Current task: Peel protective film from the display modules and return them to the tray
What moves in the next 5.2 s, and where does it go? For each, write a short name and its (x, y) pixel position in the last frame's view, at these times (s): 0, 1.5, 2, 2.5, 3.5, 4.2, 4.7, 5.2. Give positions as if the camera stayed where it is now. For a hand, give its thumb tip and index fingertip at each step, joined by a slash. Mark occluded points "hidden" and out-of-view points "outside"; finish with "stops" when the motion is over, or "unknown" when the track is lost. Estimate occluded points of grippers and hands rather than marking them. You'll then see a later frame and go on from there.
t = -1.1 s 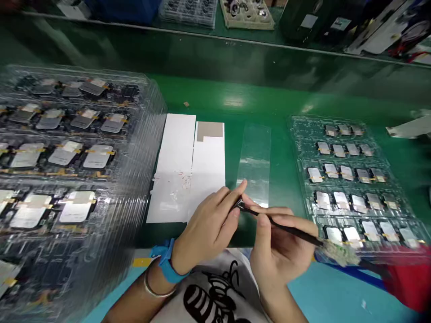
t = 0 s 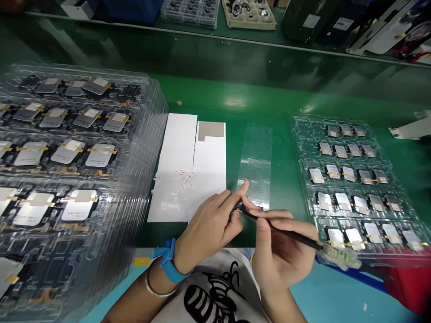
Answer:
black tweezers with a wad of film: (291, 233) hidden hidden (298, 195) (287, 195) (305, 227) (298, 229) (292, 232)
small display module: (238, 205) hidden hidden (310, 147) stops
small display module: (7, 272) (7, 272) outside (107, 245) (249, 212) (236, 211) (231, 206) (232, 202)
left hand: (236, 208)/(250, 184) outside/(7, 276) outside (250, 298)/(244, 295) (247, 222)/(252, 213) (239, 211)/(239, 214) (234, 206)/(246, 203) (235, 209)/(244, 182)

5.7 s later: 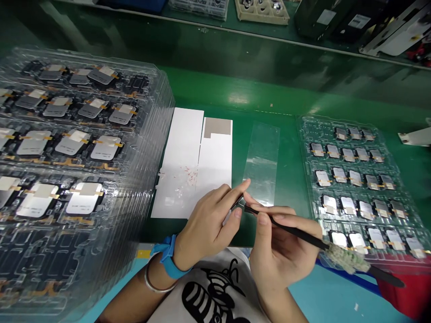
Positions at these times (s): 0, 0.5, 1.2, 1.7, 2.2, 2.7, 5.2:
black tweezers with a wad of film: (302, 234) (301, 237) (303, 234) (298, 237) (313, 233) (305, 223) (392, 160)
small display module: (238, 201) (240, 202) (239, 202) (240, 201) (254, 199) (254, 197) (334, 131)
left hand: (240, 208)/(252, 180) (239, 204)/(252, 181) (239, 204)/(252, 183) (238, 206)/(252, 181) (259, 206)/(266, 186) (257, 209)/(255, 218) outside
right hand: (260, 213)/(276, 221) (261, 216)/(279, 223) (264, 217)/(281, 222) (259, 219)/(272, 225) (266, 209)/(270, 222) (268, 204)/(270, 216) (332, 165)/(319, 167)

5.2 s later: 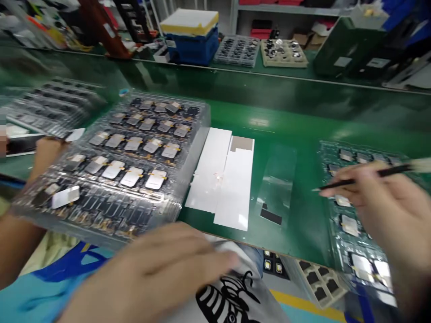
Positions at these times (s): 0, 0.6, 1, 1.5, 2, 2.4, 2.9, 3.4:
black tweezers with a wad of film: (380, 174) (308, 210) (308, 210) (323, 214) (325, 224) (324, 232) (317, 232) (315, 230)
small display module: hidden (268, 223) (269, 221) (271, 212) (261, 211) (259, 208) (261, 205) (262, 204)
left hand: (202, 268)/(221, 257) (266, 227)/(269, 227) (265, 223)/(269, 221) (263, 212)/(262, 215) (263, 214)/(258, 216) (262, 210)/(274, 193) (263, 209)/(273, 188) (263, 208)/(272, 187)
right hand: (332, 175)/(327, 180) (284, 206)/(290, 208) (283, 207)/(288, 208) (303, 207)/(311, 210) (298, 215)/(309, 217) (291, 217)/(307, 222) (285, 217)/(301, 221) (285, 215)/(300, 220)

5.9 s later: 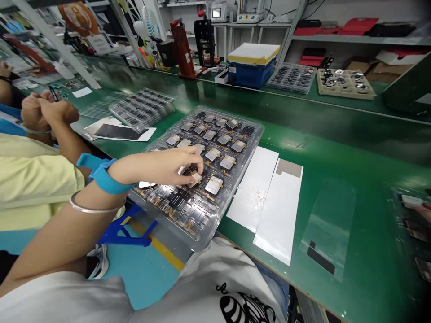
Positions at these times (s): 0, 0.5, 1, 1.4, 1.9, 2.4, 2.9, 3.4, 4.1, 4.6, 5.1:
black tweezers with a wad of film: hidden (421, 207) outside (376, 263) (373, 263) (374, 265) (399, 287) (408, 299) (410, 291) (403, 299) (398, 297)
small display module: (193, 177) (241, 215) (323, 280) (316, 248) (313, 251) (312, 253) (319, 240) (317, 241) (304, 243) (304, 239) (306, 238)

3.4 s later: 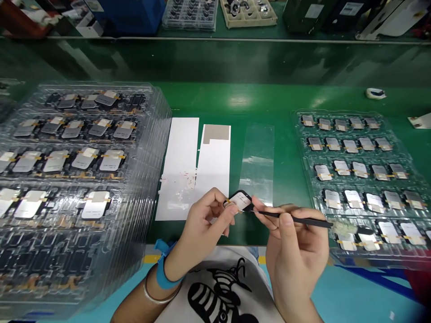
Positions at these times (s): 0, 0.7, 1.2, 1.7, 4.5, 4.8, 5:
black tweezers with a wad of film: (303, 220) (299, 220) (292, 236) (289, 234) hidden (301, 183) (293, 186)
small display module: (239, 202) (233, 207) (229, 205) (230, 204) (76, 258) stops
small display module: hidden hidden hidden hidden outside (204, 296) (255, 234)
left hand: (236, 204)/(224, 215) (237, 211)/(234, 213) (232, 210)/(243, 180) (229, 208)/(240, 178) outside (221, 318)/(245, 299) (250, 238)/(250, 245)
right hand: (284, 214)/(290, 217) (269, 212)/(279, 214) (254, 220)/(266, 224) (252, 218)/(264, 222) unknown

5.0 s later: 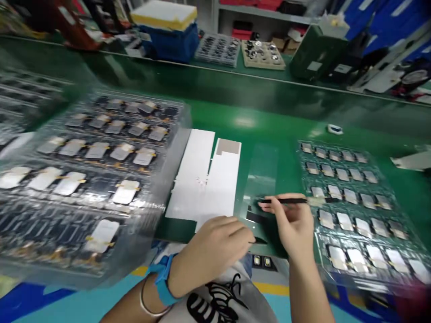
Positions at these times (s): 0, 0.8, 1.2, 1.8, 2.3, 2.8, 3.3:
black tweezers with a wad of film: (294, 200) (287, 205) (299, 213) (308, 236) (302, 238) (301, 237) (300, 232)
small display module: (257, 240) (252, 226) (247, 213) (243, 213) (245, 210) stops
left hand: (253, 242)/(252, 249) (249, 227)/(248, 233) (243, 216)/(242, 218) (244, 215)/(256, 209) (247, 216)/(254, 192) stops
right hand: (272, 197)/(279, 196) (266, 204)/(271, 206) (287, 207)/(290, 211) (277, 225)/(292, 226) (267, 225)/(282, 227) (265, 224)/(280, 225) (267, 222)/(281, 222)

